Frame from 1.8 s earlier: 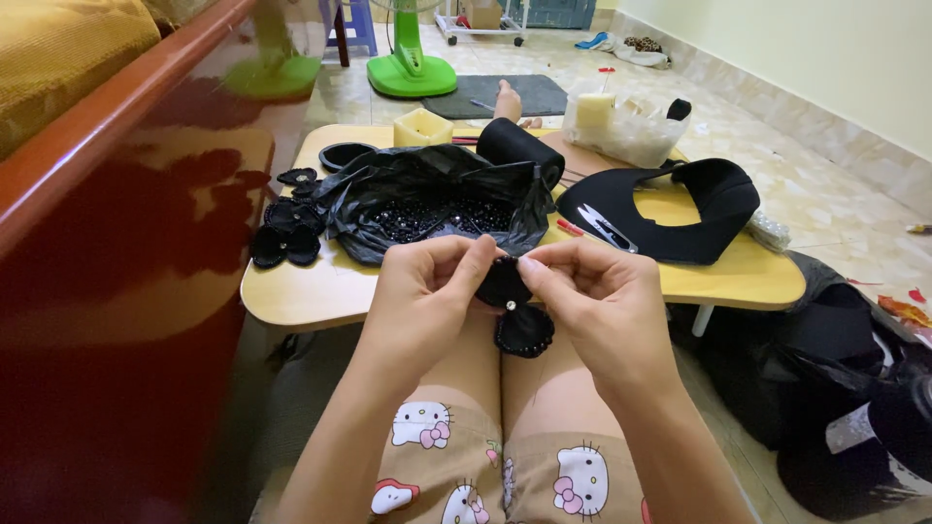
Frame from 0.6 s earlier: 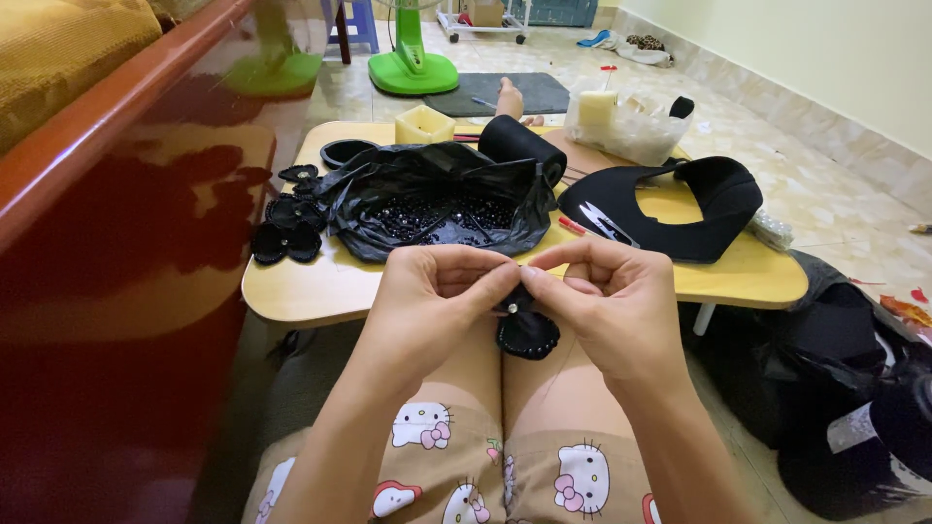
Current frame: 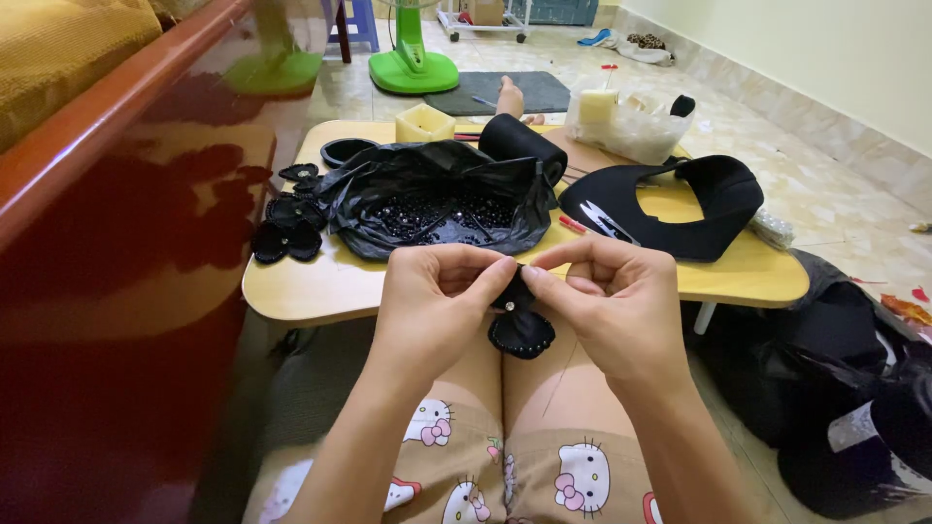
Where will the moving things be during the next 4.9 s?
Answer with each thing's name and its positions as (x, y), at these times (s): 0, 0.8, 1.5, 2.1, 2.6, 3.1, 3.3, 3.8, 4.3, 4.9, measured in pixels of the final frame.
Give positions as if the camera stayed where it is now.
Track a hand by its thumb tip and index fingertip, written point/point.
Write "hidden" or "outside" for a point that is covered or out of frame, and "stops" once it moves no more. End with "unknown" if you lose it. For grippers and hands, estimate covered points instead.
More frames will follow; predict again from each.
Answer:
black beaded fabric bow: (513, 309) (506, 306) (386, 280) (435, 295) (466, 297) (470, 298) (476, 296) (478, 290) (503, 298) (466, 301)
threaded sewing needle: (521, 265) (521, 261) hidden hidden (481, 271) (482, 273) (486, 280) (506, 289) (524, 298) hidden
left hand: (509, 268)/(511, 261) (507, 268)/(507, 259) (383, 252)/(384, 241) (434, 269)/(439, 257) (461, 268)/(466, 256) (466, 265)/(469, 256) (468, 261)/(472, 254) (486, 265)/(488, 265) (509, 286)/(520, 280) (475, 282)/(479, 274)
right hand: (524, 277)/(534, 257) (534, 269)/(533, 258) (593, 257)/(593, 254) (512, 275)/(501, 273) (496, 285)/(475, 276) (498, 288)/(477, 275) (498, 285)/(480, 274) (499, 250)/(494, 259) (509, 263)/(506, 270) (675, 226)/(672, 230)

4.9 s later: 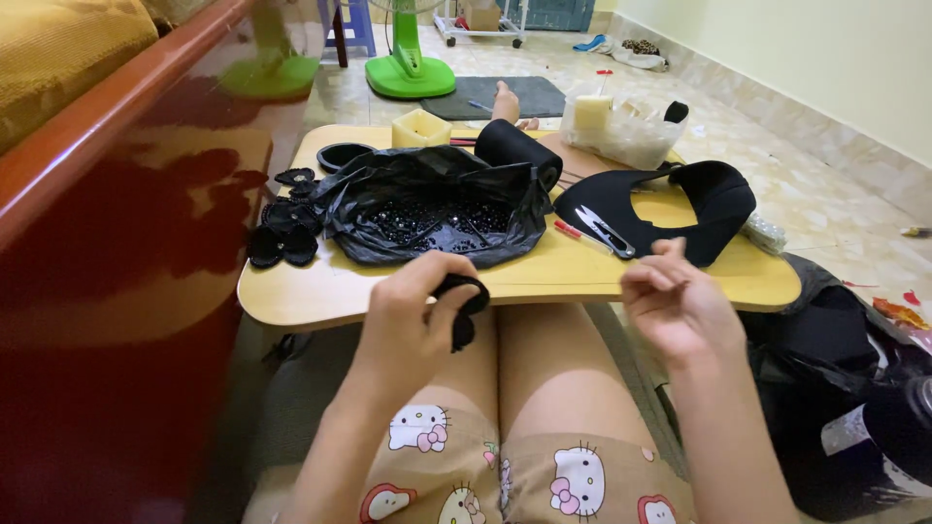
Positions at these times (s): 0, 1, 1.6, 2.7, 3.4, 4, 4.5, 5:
black beaded fabric bow: (466, 307) (488, 321) (481, 311) (489, 318) stops
left hand: (476, 289)/(480, 281) (499, 294)/(504, 271) (491, 278)/(495, 276) (512, 289)/(513, 306) (512, 290)/(513, 308) (511, 291)/(513, 308) (500, 300)/(503, 311) (499, 301)/(503, 308)
right hand: (672, 234)/(669, 239) (520, 268)/(514, 286) (516, 260)/(509, 282) (529, 274)/(526, 277) (534, 273)/(531, 283) (522, 280)/(519, 284) stops

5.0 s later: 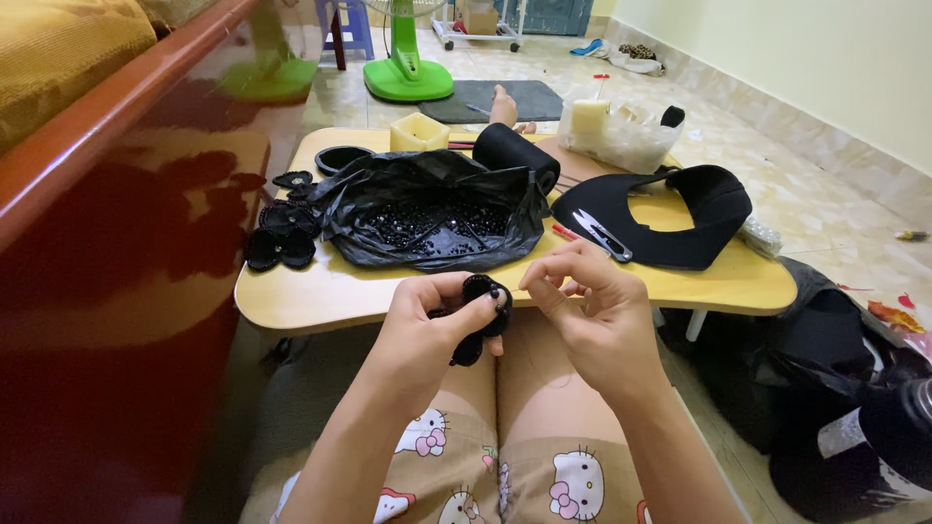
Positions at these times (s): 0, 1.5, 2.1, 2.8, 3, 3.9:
black beaded fabric bow: (478, 320) (470, 312) (467, 315) (418, 319) (417, 317) (444, 340)
threaded sewing needle: (514, 290) (495, 280) hidden hidden hidden (497, 306)
left hand: (494, 302)/(498, 309) (492, 287)/(495, 298) (486, 316)/(484, 324) (442, 298)/(442, 308) (438, 293)/(442, 304) (477, 311)/(474, 329)
right hand: (520, 282)/(519, 286) (498, 292)/(496, 265) (543, 255)/(543, 259) (636, 232)/(620, 246) (622, 235)/(602, 254) (504, 293)/(499, 291)

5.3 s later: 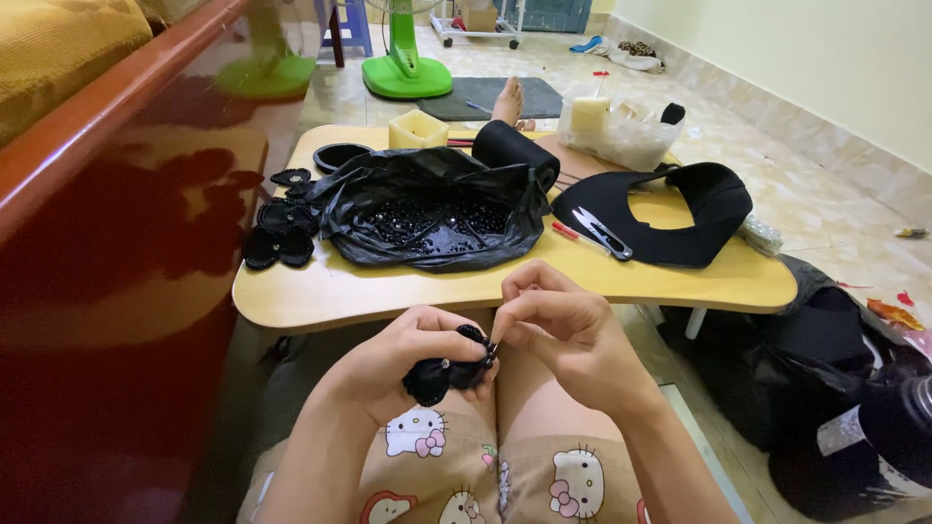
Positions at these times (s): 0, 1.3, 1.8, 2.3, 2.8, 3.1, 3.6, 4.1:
black beaded fabric bow: (447, 365) (444, 352) (438, 328) (392, 296) (432, 311) (407, 302) (472, 312) (478, 334)
threaded sewing needle: (495, 346) (482, 324) (470, 344) hidden hidden hidden hidden hidden
left hand: (478, 351)/(483, 367) (476, 327)/(478, 342) (469, 304)/(468, 312) (393, 256)/(394, 261) (435, 287)/(433, 277) (406, 275)/(407, 266) (459, 289)/(461, 266) (493, 302)/(496, 291)
right hand: (500, 324)/(495, 337) (489, 319)/(479, 318) (467, 341)/(458, 323) (563, 258)/(544, 273) (503, 306)/(508, 298) (501, 317)/(498, 306) (485, 288)/(482, 316) (497, 291)/(491, 316)

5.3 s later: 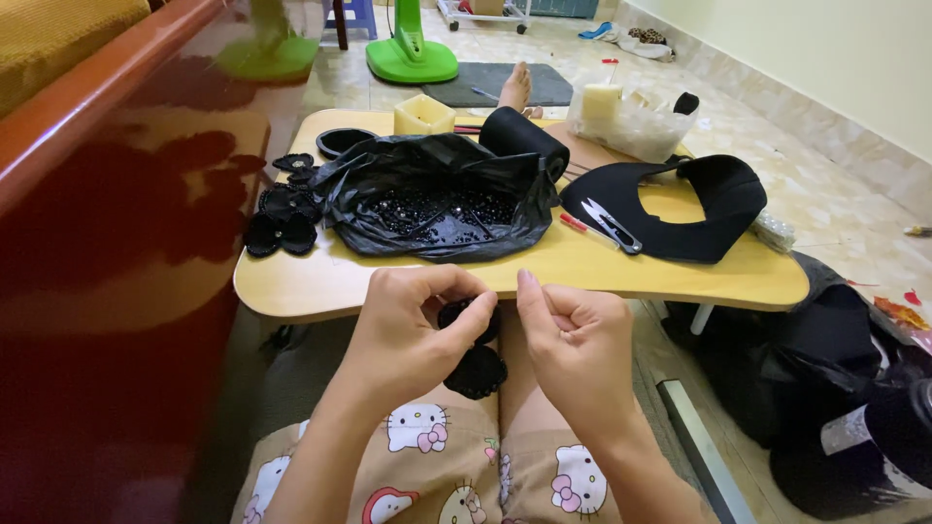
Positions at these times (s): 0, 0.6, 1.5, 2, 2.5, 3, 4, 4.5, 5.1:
black beaded fabric bow: (475, 346) (488, 331) (475, 316) (487, 327) (469, 320) (455, 327) (484, 325) (479, 329) (438, 304)
left hand: (488, 305)/(496, 311) (494, 290)/(508, 284) (478, 276)/(488, 268) (491, 288)/(498, 285) (478, 283)/(486, 275) (471, 296)/(477, 280) (466, 254)/(474, 250) (487, 288)/(491, 275) (445, 269)/(440, 247)
right hand: (526, 275)/(556, 359) (518, 264)/(531, 349) (525, 249)/(544, 330) (538, 257)/(521, 277) (543, 250)/(542, 313) (486, 304)/(487, 322) (517, 280)/(520, 301) (503, 300)/(513, 312) (592, 244)/(566, 244)

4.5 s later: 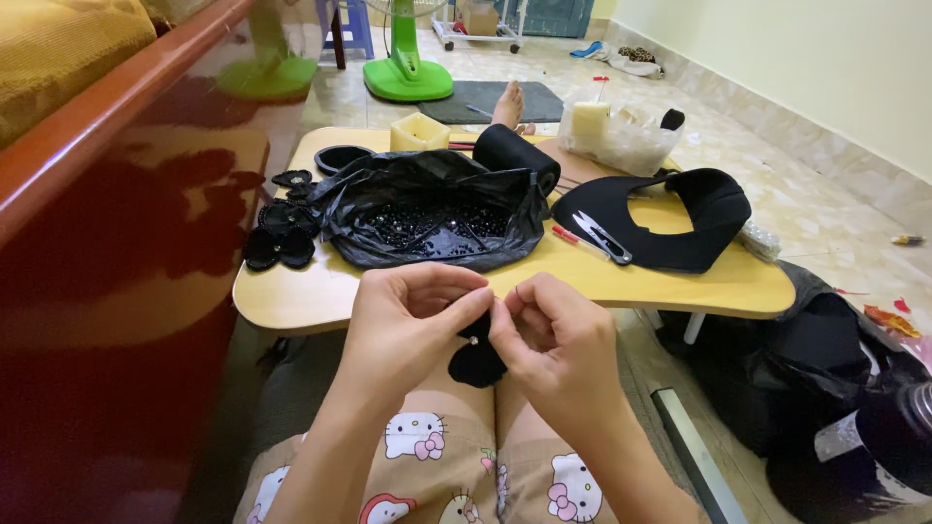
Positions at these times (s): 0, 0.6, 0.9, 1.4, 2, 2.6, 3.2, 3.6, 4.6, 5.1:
black beaded fabric bow: (475, 341) (435, 317) (422, 316) (400, 307) (378, 310) (362, 288) (365, 270) (372, 272) stops
threaded sewing needle: hidden hidden hidden hidden hidden hidden (448, 236) (435, 246) (435, 253) (434, 255)
left hand: (483, 301)/(487, 288) (442, 283)/(437, 261) (431, 283)/(426, 261) (410, 276)/(409, 252) (387, 282)/(379, 248) (369, 258)/(362, 239) (366, 248)/(367, 228) (372, 250)/(371, 231) stops
right hand: (498, 312)/(508, 324) (584, 257)/(559, 258) (629, 253)/(587, 252) (575, 265)/(559, 281) (608, 245)/(591, 254) (517, 192)/(512, 213) (461, 245)/(455, 233) (451, 259)/(442, 252) stops

